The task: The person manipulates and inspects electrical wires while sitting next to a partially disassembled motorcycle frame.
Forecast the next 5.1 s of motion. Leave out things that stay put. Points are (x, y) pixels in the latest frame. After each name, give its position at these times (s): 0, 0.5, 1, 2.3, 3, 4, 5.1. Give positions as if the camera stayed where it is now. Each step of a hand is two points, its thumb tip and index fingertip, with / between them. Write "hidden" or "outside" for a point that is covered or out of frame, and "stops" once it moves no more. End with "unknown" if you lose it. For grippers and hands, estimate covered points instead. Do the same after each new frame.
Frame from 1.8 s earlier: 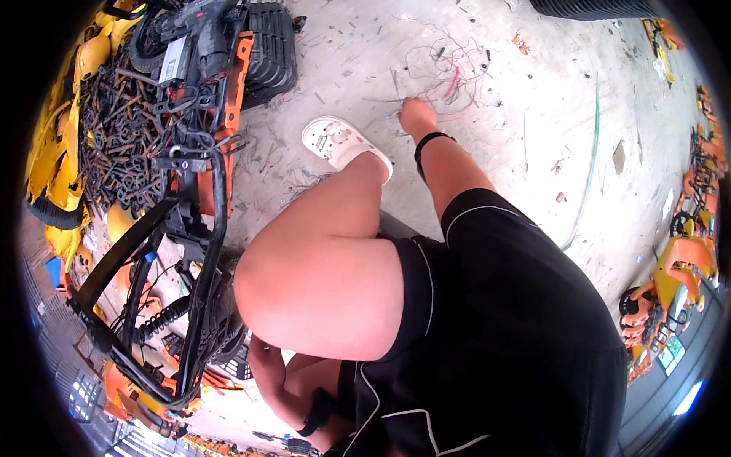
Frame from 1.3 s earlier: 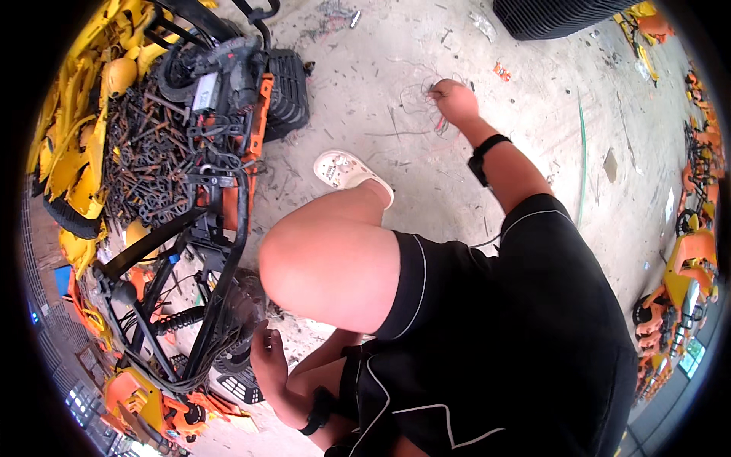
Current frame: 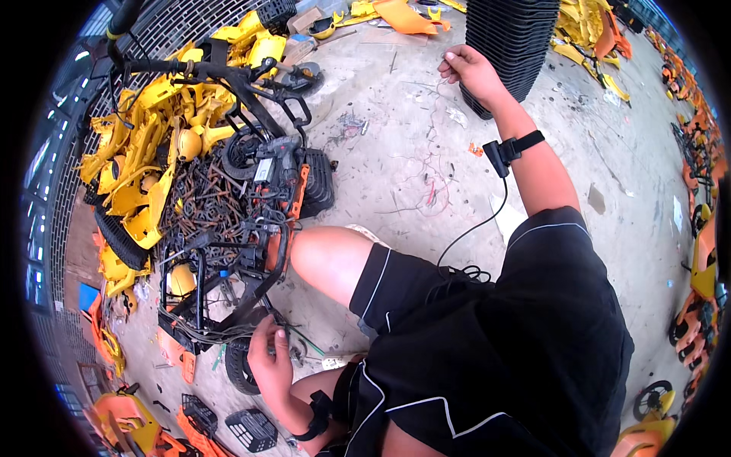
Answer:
thin red wire: (435, 120) (410, 106) (397, 125) (316, 141) (320, 169) (346, 277) (194, 414)
left hand: (280, 330)/(271, 318) (368, 157)/(361, 127) (388, 85)/(385, 70) (80, 271)/(80, 293) (93, 363)/(96, 374) outside unknown
right hand: (450, 55)/(444, 59) (429, 43)/(421, 48) (390, 81)/(385, 87) (414, 117)/(419, 113) (425, 111)/(416, 102) (417, 176)/(413, 181) (289, 329)/(266, 310)

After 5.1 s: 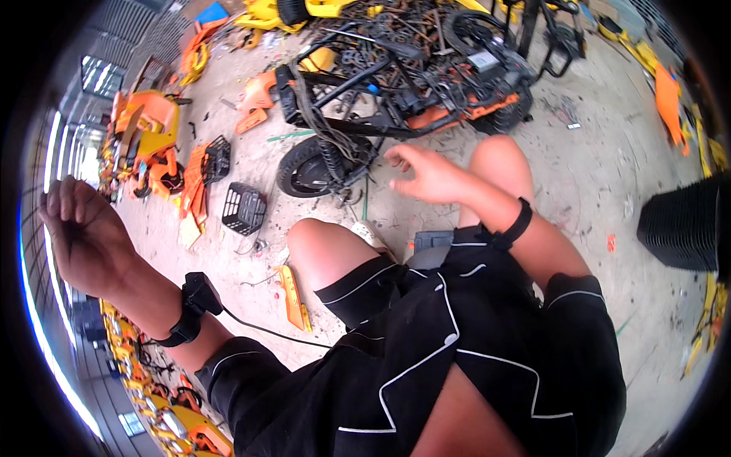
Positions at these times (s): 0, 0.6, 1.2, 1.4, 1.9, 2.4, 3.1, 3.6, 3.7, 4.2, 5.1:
thin red wire: (246, 189) (184, 286) (297, 129) (309, 131) (323, 153) (332, 176) (373, 166) (391, 152) (390, 155) (411, 164) (503, 103)
left hand: (49, 216)/(53, 221) (79, 370)/(75, 360) (167, 215)/(142, 202) (274, 156)/(268, 140) (300, 134)/(313, 139) (243, 143)/(255, 144) (240, 164)/(242, 162) (237, 170)/(238, 171) (237, 174)/(236, 175) (250, 195)/(246, 200) (498, 121)/(500, 104)
right hand: (391, 190)/(388, 155) (345, 203)/(348, 204) (323, 142)/(306, 138) (319, 143)/(310, 144) (342, 178)/(351, 179) (428, 220)/(433, 219) (548, 191)/(551, 186) (596, 159)/(598, 161) (601, 157)/(603, 159) (621, 147)/(623, 149) (518, 108)/(517, 93)

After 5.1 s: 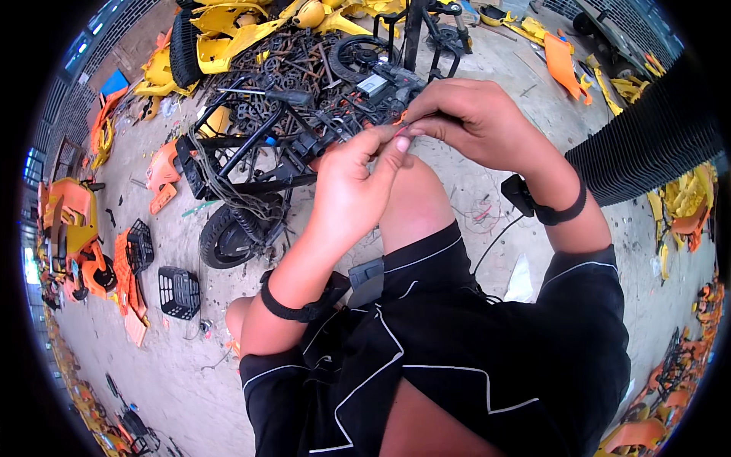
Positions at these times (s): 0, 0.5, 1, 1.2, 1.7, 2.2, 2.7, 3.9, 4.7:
thin red wire: (403, 129) (412, 118) (416, 115) (410, 114) (412, 97) (420, 97) (437, 96) (407, 179) hidden
left hand: (402, 149)/(399, 130) (401, 145)/(404, 138) (400, 135)/(398, 141) (385, 130)/(386, 140) (362, 150)/(375, 157) (350, 163)/(357, 168) (311, 195)/(315, 195) (202, 252)/(208, 254) (126, 329)/(132, 339)
right hand: (418, 130)/(414, 116) (438, 118)/(435, 107) (455, 83)/(457, 76) (476, 53)/(476, 48) (514, 20)/(517, 21) (521, 27)/(525, 27) (580, 41)/(583, 41) unknown

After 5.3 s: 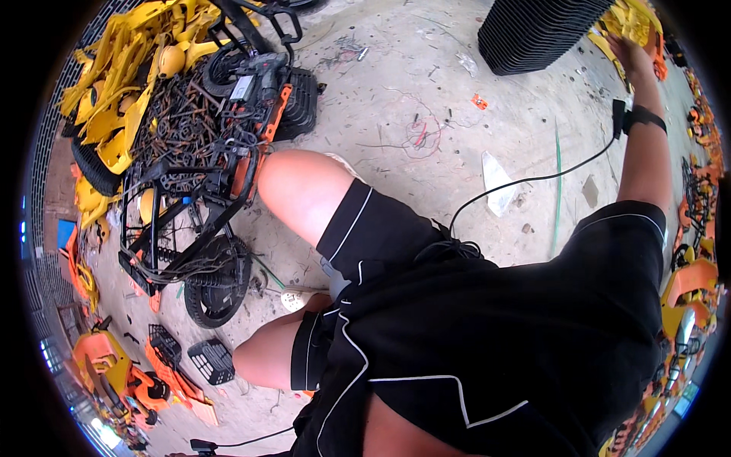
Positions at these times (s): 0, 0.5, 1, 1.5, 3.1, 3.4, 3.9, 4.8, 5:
thin red wire: hidden hidden hidden hidden (170, 239) (184, 251) (176, 236) (173, 228) (174, 226)
left hand: (171, 417)/(168, 415) (165, 401)/(161, 396) (159, 408)/(154, 400) (131, 443)/(123, 428) (161, 274)/(159, 261) (159, 268)/(153, 242) (169, 240)/(166, 231) (177, 241)/(175, 242) (180, 236)/(178, 238)
right hand: (625, 37)/(620, 31) (572, 12)/(567, 13) (511, 36)/(509, 37) (469, 100)/(473, 97) (179, 210)/(187, 215) (201, 235)/(204, 232) (182, 234)/(172, 228) (171, 218)/(172, 215) (170, 210)/(170, 211)

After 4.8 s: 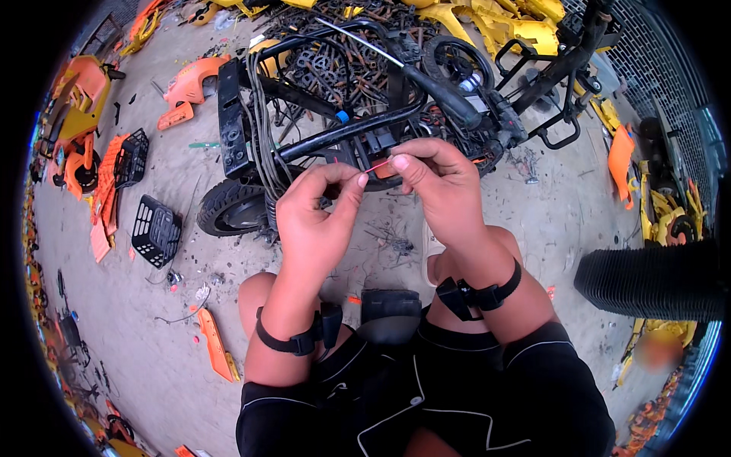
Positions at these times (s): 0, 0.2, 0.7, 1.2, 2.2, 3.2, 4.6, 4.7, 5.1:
thin red wire: (378, 167) (378, 163) (385, 160) (374, 172) (370, 172) (356, 193) (365, 189) (365, 188) (361, 192)
left hand: (361, 181)/(352, 176) (365, 180)/(359, 176) (378, 179)/(374, 156) (372, 189)/(371, 176) (369, 192)/(375, 200) (309, 162)/(336, 178) (359, 194)/(366, 211) (359, 194)/(365, 213) (362, 207)/(363, 220)
right hand: (399, 161)/(396, 154) (406, 150)/(398, 146) (401, 152)/(389, 148) (386, 175)/(380, 163) (386, 163)/(385, 156) (357, 181)/(345, 183) (368, 191)/(368, 195) (366, 193)/(367, 197) (360, 188)/(363, 196)

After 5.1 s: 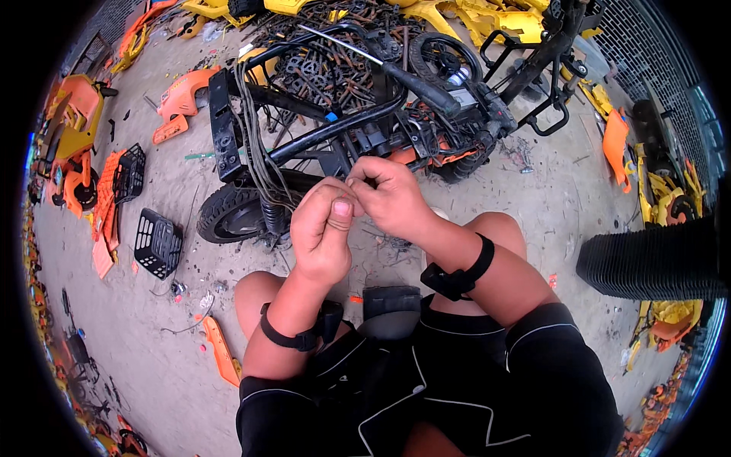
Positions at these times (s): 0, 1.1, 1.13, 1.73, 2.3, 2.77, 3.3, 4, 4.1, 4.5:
thin red wire: (349, 187) (325, 173) (325, 173) (342, 187) (342, 177) (339, 166) (348, 191) stops
left hand: (349, 200)/(353, 213) (262, 165)/(282, 179) (264, 165)/(284, 179) (305, 163)/(331, 176) (320, 165)/(345, 171) (309, 166)/(339, 184) (319, 177)/(344, 195) (339, 193)/(355, 216) (343, 193)/(357, 216) (349, 196)/(358, 218)
right hand: (350, 184)/(353, 192) (344, 195)/(339, 180) (344, 194)/(338, 178) (348, 193)/(333, 176) (351, 183)/(344, 185) (360, 166)/(355, 181) (352, 189)/(347, 196) (352, 186)/(353, 198) (349, 187)/(350, 197) (345, 188)/(346, 196)

